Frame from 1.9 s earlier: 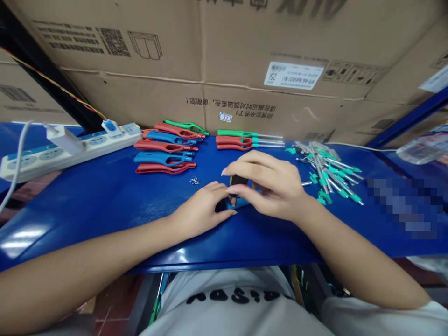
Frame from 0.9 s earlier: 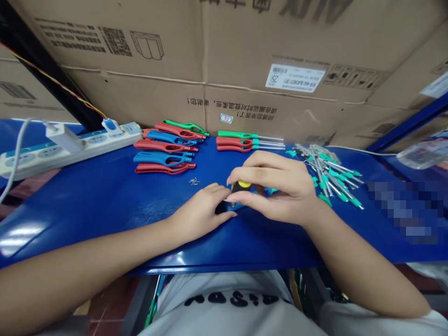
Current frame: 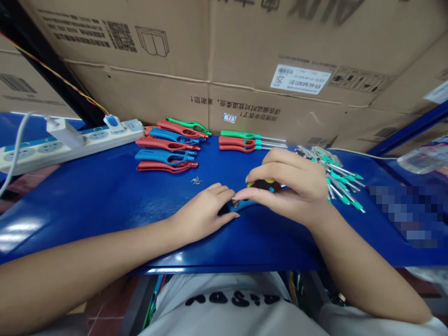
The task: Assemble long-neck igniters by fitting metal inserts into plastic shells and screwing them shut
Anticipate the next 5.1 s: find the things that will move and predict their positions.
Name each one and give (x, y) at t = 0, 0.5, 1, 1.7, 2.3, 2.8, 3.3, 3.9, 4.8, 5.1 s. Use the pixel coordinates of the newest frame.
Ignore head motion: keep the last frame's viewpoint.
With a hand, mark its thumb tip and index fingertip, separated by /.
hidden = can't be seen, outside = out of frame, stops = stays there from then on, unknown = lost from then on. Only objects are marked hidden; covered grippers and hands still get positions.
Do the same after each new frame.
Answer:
black and yellow screwdriver: (262, 188) (310, 147) (315, 157) (303, 167) (304, 167) (307, 160) (310, 171) stops
blue long-neck igniter: (247, 203) (248, 195) (249, 175) (248, 154) stops
red plastic shell half: (181, 131) (181, 131) (181, 131) (181, 131) (181, 131) (184, 132) (187, 133) (190, 132) (252, 187) (250, 190)
red plastic shell half: (181, 128) (181, 128) (181, 128) (181, 128) (181, 128) (184, 129) (187, 129) (190, 128) (251, 183) (249, 185)
left hand: (240, 215)/(238, 205) (220, 206)/(229, 194) (227, 175)/(232, 171) (232, 158)/(233, 152) (233, 155)/(231, 152) (220, 132)/(213, 133) (189, 136)/(188, 134) (191, 127)/(187, 131) (260, 213)/(272, 196) (243, 197)/(247, 169)
right hand: (239, 193)/(244, 185) (297, 143)/(296, 146) (305, 156)/(303, 157) (301, 172)/(295, 166) (302, 171)/(296, 165) (294, 157)/(298, 168) (276, 173)/(286, 183) (272, 179)/(282, 186) (274, 180)/(279, 185) (263, 196)/(263, 179)

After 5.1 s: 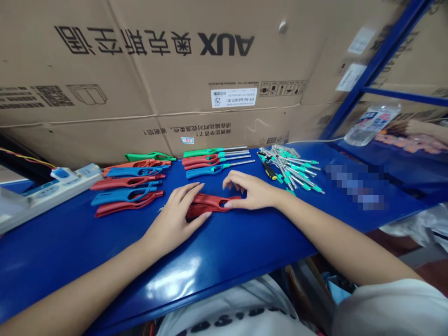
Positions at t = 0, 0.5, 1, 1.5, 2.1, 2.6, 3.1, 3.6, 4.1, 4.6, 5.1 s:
red plastic shell half: (214, 206) (215, 203) (215, 203) (215, 202) (216, 199) (214, 198) (213, 192) stops
red plastic shell half: (214, 201) (212, 198) (211, 198) (213, 193) (225, 171) (216, 213) (214, 208) (213, 205) stops
left hand: (209, 214)/(207, 187) (205, 206)/(206, 191) (204, 209)/(207, 192) (203, 208)/(205, 191) (201, 207)/(205, 191) (204, 205)/(205, 190) (212, 217)/(217, 208) (207, 214)/(215, 202) (208, 214)/(218, 205) stops
right hand: (225, 208)/(225, 191) (228, 212)/(228, 202) (233, 206)/(231, 199) (231, 190)/(232, 191) (238, 173)/(244, 179) (232, 207)/(248, 202) (228, 202)/(245, 200) (235, 180)/(238, 184) (291, 170)/(291, 166) (291, 167)/(291, 167) (291, 160)/(291, 161)

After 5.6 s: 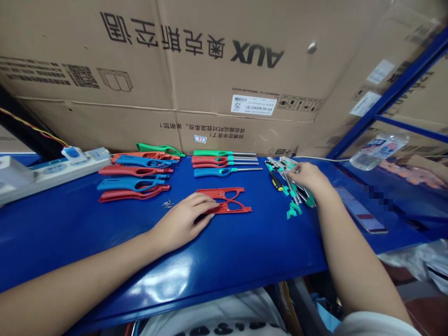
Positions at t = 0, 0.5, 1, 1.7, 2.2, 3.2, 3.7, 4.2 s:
metal igniter insert with wires: (289, 173) (290, 171) (274, 164) (231, 201) (230, 204) (233, 210) stops
left hand: (212, 215)/(222, 209) (212, 215)/(223, 208) (212, 214)/(220, 210) (210, 204)/(210, 184) (211, 205)/(214, 207) (211, 210)/(212, 212) (210, 210)/(210, 212) (215, 215)/(219, 212)
right hand: (286, 174)/(292, 176) (286, 172)/(292, 174) (268, 164)/(274, 164) (231, 208)/(234, 204) (232, 209)/(235, 207) (236, 212)/(236, 213) (237, 209)/(236, 211) (235, 208)/(232, 209)

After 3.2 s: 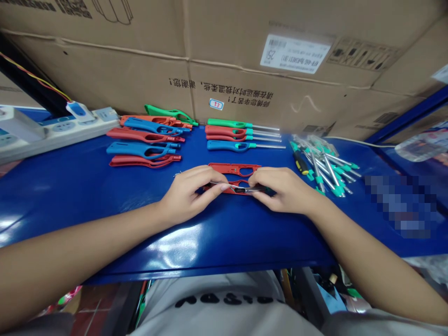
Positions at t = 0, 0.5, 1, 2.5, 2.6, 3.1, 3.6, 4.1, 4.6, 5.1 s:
red plastic shell half: (233, 189) (233, 189) (233, 189) (233, 189) (233, 189) (233, 189) (233, 189) (233, 189) (233, 189) (241, 184)
metal igniter insert with wires: (250, 189) (250, 189) (248, 188) (241, 190) (241, 190) (245, 193) (243, 194) (246, 194) (254, 177) (266, 180)
left hand: (226, 187)/(227, 189) (225, 186)/(225, 189) (230, 193)/(234, 190) (229, 195)/(237, 190) (229, 194)/(237, 189) (231, 198)/(237, 195) (234, 199)/(237, 196) (234, 202)/(236, 199) (229, 193)/(237, 177) (228, 185)/(233, 179)
right hand: (252, 191)/(252, 193) (254, 189)/(253, 191) (251, 187)/(248, 188) (246, 194)/(236, 192) (246, 194)/(235, 192) (243, 199)/(243, 195) (243, 198)/(240, 198) (234, 196)/(255, 205) (252, 177)/(264, 187) (259, 184)/(272, 185)

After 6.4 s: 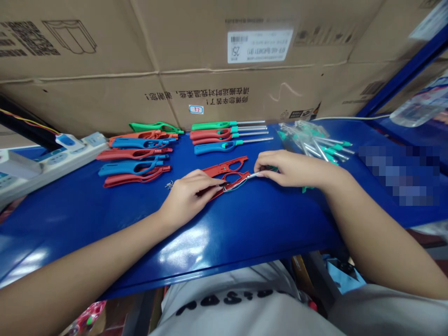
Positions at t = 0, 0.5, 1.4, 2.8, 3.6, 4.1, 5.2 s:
metal igniter insert with wires: (254, 175) (254, 178) (253, 183) (247, 186) stops
left hand: (221, 189)/(227, 184) (220, 188)/(225, 185) (219, 189)/(226, 185) (218, 188)/(224, 185) (217, 188)/(223, 186) (215, 185)/(223, 184) (215, 199)/(221, 186)
right hand: (259, 174)/(257, 178) (260, 178)/(257, 181) (259, 182)/(252, 185) (243, 189)/(257, 186) (242, 188)/(249, 187) stops

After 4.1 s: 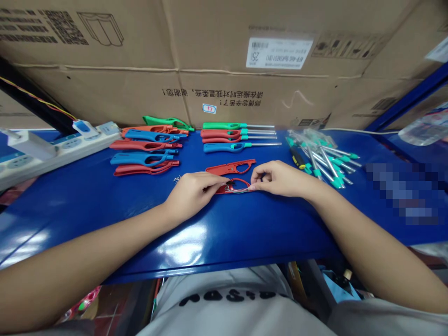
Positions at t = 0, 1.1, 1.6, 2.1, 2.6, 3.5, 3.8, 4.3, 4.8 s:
left hand: (222, 184)/(230, 183) (222, 198)/(228, 185) (223, 199)/(233, 185) (223, 197)/(227, 191) (223, 198)/(223, 194) (223, 196)/(228, 188) (223, 195)/(227, 190) (223, 196)/(228, 192) (224, 195)/(233, 193)
right hand: (247, 190)/(254, 188) (250, 189)/(256, 189) (249, 189)/(255, 189) (247, 191)/(253, 189) (246, 189)/(247, 185) (243, 193)/(245, 189) stops

